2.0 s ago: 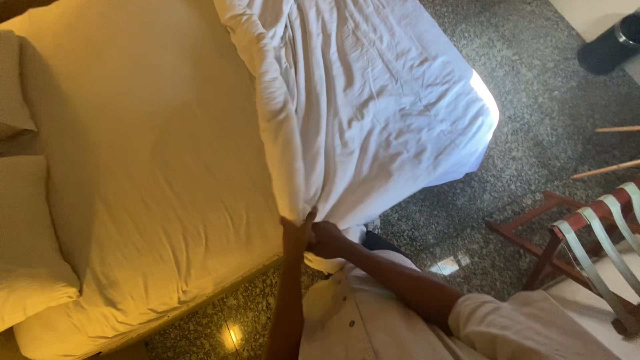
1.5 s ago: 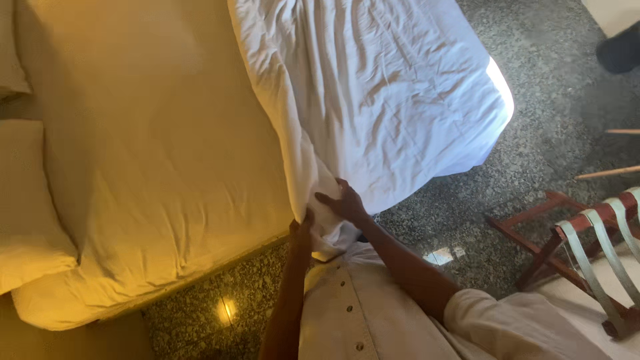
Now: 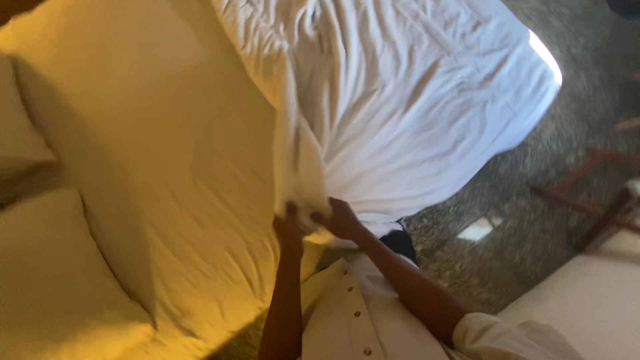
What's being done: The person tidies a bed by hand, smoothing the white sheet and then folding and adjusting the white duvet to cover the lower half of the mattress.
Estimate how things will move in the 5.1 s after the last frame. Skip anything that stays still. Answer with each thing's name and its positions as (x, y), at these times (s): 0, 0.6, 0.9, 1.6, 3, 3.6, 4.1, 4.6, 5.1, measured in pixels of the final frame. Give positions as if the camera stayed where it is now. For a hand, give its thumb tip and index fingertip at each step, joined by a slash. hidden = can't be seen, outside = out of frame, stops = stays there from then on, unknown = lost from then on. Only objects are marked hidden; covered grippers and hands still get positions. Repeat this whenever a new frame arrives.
white duvet: (385, 100) (345, 126) (351, 135) (348, 138) (372, 119) (359, 107) (365, 89) (405, 89) (435, 54)
left hand: (298, 198)/(296, 206) (219, 150)/(220, 150) (277, 206)/(271, 213) (268, 221)/(272, 220) (391, 200)/(388, 188) (377, 196)/(369, 186) (436, 166)/(424, 151) (495, 105)/(493, 97) (480, 84)/(477, 86)
right hand: (311, 214)/(319, 207) (277, 232)/(291, 211) (299, 235)/(308, 220) (312, 262)/(317, 244) (456, 223)/(451, 213) (434, 104)/(433, 84) (434, 62)/(430, 62) (519, 61)/(515, 63) (523, 28)/(518, 21)

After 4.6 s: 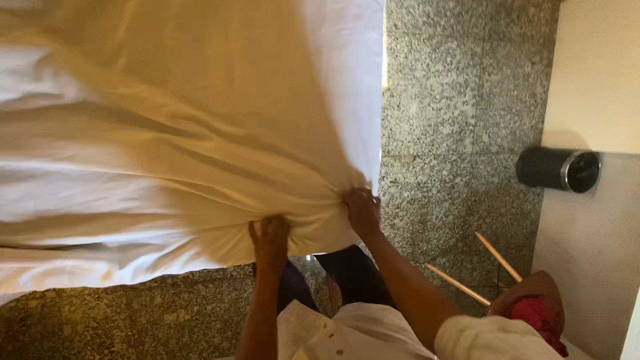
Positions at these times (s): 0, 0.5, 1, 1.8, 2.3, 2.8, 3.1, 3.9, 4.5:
white duvet: (190, 140) (223, 136) (210, 130) (241, 83) (221, 6) outside outside outside outside
left hand: (281, 231)/(284, 222) (266, 206)/(264, 204) (334, 209)/(324, 174) (360, 145)/(336, 138) (339, 63)/(335, 64) outside outside outside outside
right hand: (344, 201)/(344, 197) (353, 179)/(358, 166) (361, 210)/(358, 201) (396, 99)/(385, 82) outside outside outside outside outside

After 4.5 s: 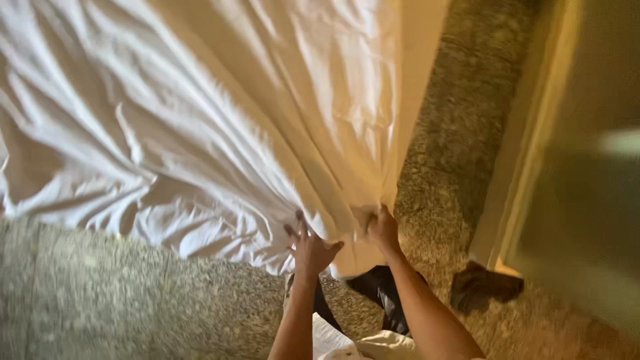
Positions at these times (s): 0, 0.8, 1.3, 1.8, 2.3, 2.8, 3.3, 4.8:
white duvet: (220, 125) (299, 144) (316, 172) (309, 148) (323, 156) (274, 143) (271, 112) (260, 64)
left hand: (343, 248)/(314, 222) (433, 254)/(411, 243) (419, 228)/(420, 230) (417, 250)/(420, 247) (458, 229)/(458, 235) (446, 139)/(411, 123) (462, 144)/(440, 133) (460, 5)/(439, 9)
right hand: (369, 216)/(377, 205) (446, 213)/(440, 211) (475, 212)/(494, 188) (455, 226)/(451, 195) (449, 179)/(438, 169) (459, 183)/(445, 166) (411, 58)/(412, 73) outside

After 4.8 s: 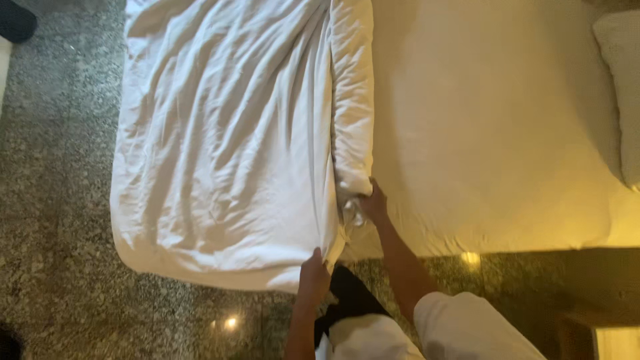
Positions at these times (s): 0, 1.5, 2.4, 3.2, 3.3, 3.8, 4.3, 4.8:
white duvet: (240, 140) (312, 156) (321, 131) (363, 168) (356, 172) (394, 166) (402, 154) (377, 188)
left hand: (323, 265)/(323, 253) (462, 247)/(445, 242) (484, 256)/(471, 253) (587, 260)/(541, 231) (581, 270)/(549, 240) (611, 262)/(562, 237) (614, 279)/(576, 258) (517, 286)/(501, 284)
right hand: (357, 196)/(366, 177) (476, 274)/(483, 249) (470, 227)/(470, 220) (535, 227)/(528, 227) (532, 230)/(524, 229) (570, 219)/(564, 217) (580, 219)/(572, 218) (539, 243)/(545, 232)

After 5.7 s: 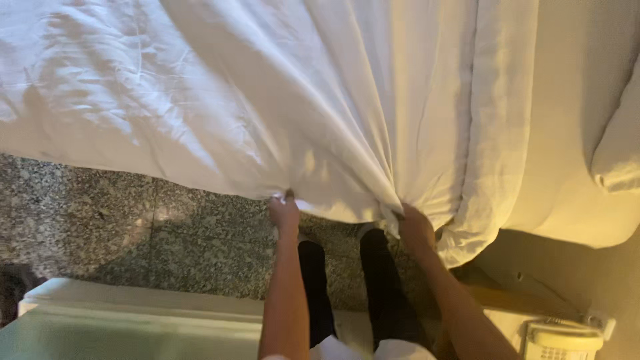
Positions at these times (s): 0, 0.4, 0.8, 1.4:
white duvet: (275, 105) (270, 111) (277, 116) (213, 100)
left hand: (292, 188)/(285, 199) (268, 228)/(273, 243) (268, 252)/(270, 249) (202, 253)/(207, 254)
right hand: (394, 214)/(399, 209) (322, 191)/(320, 204) (311, 222)/(323, 227) (182, 156)/(204, 153)

